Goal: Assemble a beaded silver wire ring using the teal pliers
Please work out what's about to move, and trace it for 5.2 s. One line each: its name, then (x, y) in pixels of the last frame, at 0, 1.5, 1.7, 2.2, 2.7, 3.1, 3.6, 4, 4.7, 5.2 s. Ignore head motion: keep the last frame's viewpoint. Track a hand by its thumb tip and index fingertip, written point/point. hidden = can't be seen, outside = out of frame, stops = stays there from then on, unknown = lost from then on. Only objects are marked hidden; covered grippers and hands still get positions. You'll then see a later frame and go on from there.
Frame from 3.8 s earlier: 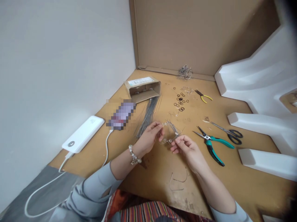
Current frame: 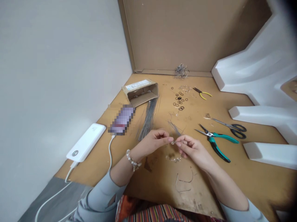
beaded silver wire ring: (173, 151) (172, 138) (175, 140) (177, 136) (172, 140) (171, 144) (167, 147) (166, 149) (166, 159) (169, 156)
left hand: (174, 140)/(168, 143) (162, 125)/(163, 131) (170, 130)/(168, 132) (169, 129)/(166, 134) (165, 126)/(170, 129) (173, 138)/(173, 138) (171, 136)/(169, 135) (172, 136)/(174, 136) (172, 145)/(172, 146) (171, 145)/(173, 145)
right hand: (176, 142)/(176, 144) (184, 141)/(177, 135) (183, 142)/(177, 135) (187, 132)/(182, 127) (181, 138)/(175, 138) (180, 141)/(178, 141) (177, 154)/(177, 153) (177, 147)/(176, 149) (174, 152)/(175, 154) (175, 117)/(176, 119)

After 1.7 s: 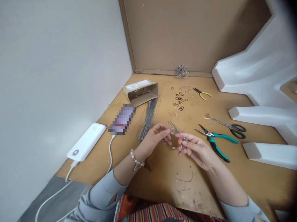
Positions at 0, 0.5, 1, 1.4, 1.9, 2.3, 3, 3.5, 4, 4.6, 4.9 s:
beaded silver wire ring: (175, 140) (177, 136) (172, 139) (171, 143) (167, 147) (166, 149) (165, 159) (168, 156) (168, 155) (170, 154) (170, 154)
small silver tube connector: hidden hidden hidden hidden hidden hidden hidden hidden (168, 111) (172, 124) (170, 134)
left hand: (170, 130)/(168, 132) (169, 129)/(166, 133) (165, 126)/(170, 129) (173, 138)/(172, 138) (171, 136)/(169, 135) (172, 136)/(174, 136) (172, 145)/(172, 146) (171, 145)/(173, 145) (172, 145)/(173, 145) (164, 134)/(168, 133) (169, 135)/(170, 139)
right hand: (183, 142)/(177, 135) (187, 131)/(182, 127) (181, 138)/(175, 138) (180, 141)/(178, 141) (177, 154)/(177, 153) (177, 147)/(176, 149) (174, 152)/(175, 154) (175, 117)/(176, 119) (166, 110)/(169, 108) (176, 127)/(177, 127) (173, 136)/(170, 136)

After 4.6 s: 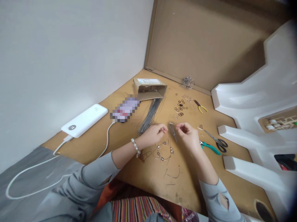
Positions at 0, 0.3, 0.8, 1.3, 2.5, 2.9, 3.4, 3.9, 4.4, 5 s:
teal-handled pliers: (204, 144) (204, 144) (204, 144) (204, 144) (204, 144) (200, 144) (204, 144) (182, 143) (183, 143) (183, 146)
small silver tube connector: (173, 125) (170, 133) (170, 131) (173, 134) (171, 134) (169, 130) (169, 129) (168, 127) (168, 127) (170, 130)
left hand: (165, 131)/(168, 132) (169, 134)/(169, 137) (168, 132)/(169, 135) (172, 133)/(171, 135) (171, 133)/(168, 136) (170, 129)/(165, 133) (170, 128)/(165, 132) (169, 126)/(164, 131) (169, 126)/(165, 131) (170, 129)/(168, 131)
right hand: (176, 128)/(177, 129) (173, 136)/(169, 135) (172, 134)/(169, 135) (175, 135)/(173, 137) (175, 138)/(174, 136) (199, 154)/(206, 142) (205, 151)/(205, 146) (185, 150)/(183, 142) (185, 150)/(183, 142) (183, 153)/(180, 151)

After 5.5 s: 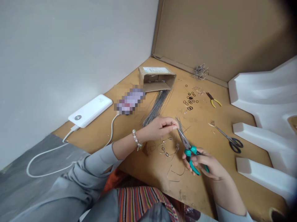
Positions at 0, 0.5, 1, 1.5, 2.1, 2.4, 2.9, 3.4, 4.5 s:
teal-handled pliers: (189, 150) (189, 151) (203, 138) (207, 138) stops
small silver tube connector: (178, 128) (178, 127) (178, 130) (181, 141) (179, 136) (180, 138) (181, 137) hidden hidden
left hand: (177, 127)/(177, 130) (177, 126)/(175, 129) (177, 130)/(176, 133) (180, 141)/(178, 142) (178, 135)/(176, 140) (178, 137)/(178, 139) (179, 136)/(177, 139) (174, 127)/(171, 128) (178, 130)/(175, 135)
right hand: (192, 159)/(185, 158) (191, 160)/(182, 159) (200, 142)/(204, 137) (186, 142)/(183, 141) (180, 143)/(178, 143) (179, 142)/(178, 146) (183, 138)/(180, 141) (186, 136)/(184, 139) (187, 136)/(186, 135)

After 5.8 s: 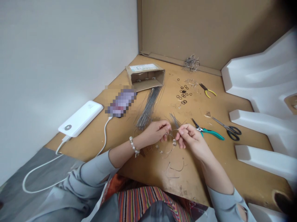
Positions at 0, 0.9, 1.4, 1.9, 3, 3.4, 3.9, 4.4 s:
left hand: (172, 128)/(169, 133) (171, 127)/(170, 133) (173, 133)/(172, 135) (173, 132)/(172, 135) (170, 135)/(172, 138) (173, 139)/(173, 141) (171, 132)/(173, 136) (172, 133)/(174, 134)
right hand: (179, 130)/(180, 132) (176, 135)/(176, 136) (180, 131)/(181, 133) (181, 131)/(182, 133) (178, 134)/(177, 138) (178, 134)/(178, 139) (177, 133)/(177, 137) (179, 132)/(178, 133)

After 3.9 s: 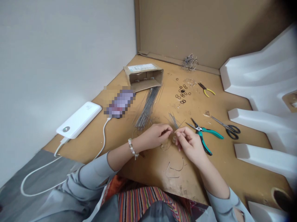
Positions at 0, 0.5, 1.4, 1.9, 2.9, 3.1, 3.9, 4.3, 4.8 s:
beaded silver wire ring: (168, 141) (169, 139) (168, 137) (167, 141) (166, 141) (165, 142) (164, 145) (165, 146) (165, 149)
left hand: (171, 132)/(172, 136) (171, 132)/(173, 134) (169, 123)/(170, 128) (170, 127)/(172, 130) (171, 127)/(170, 132) (171, 128)/(170, 132) (171, 130)/(170, 133) stops
right hand: (177, 133)/(176, 137) (178, 131)/(177, 133) (175, 131)/(172, 133) (171, 136)/(170, 135) (172, 137)/(169, 136) (170, 137)/(168, 137) (201, 143)/(208, 128) (198, 137)/(203, 125) (173, 142)/(172, 143)

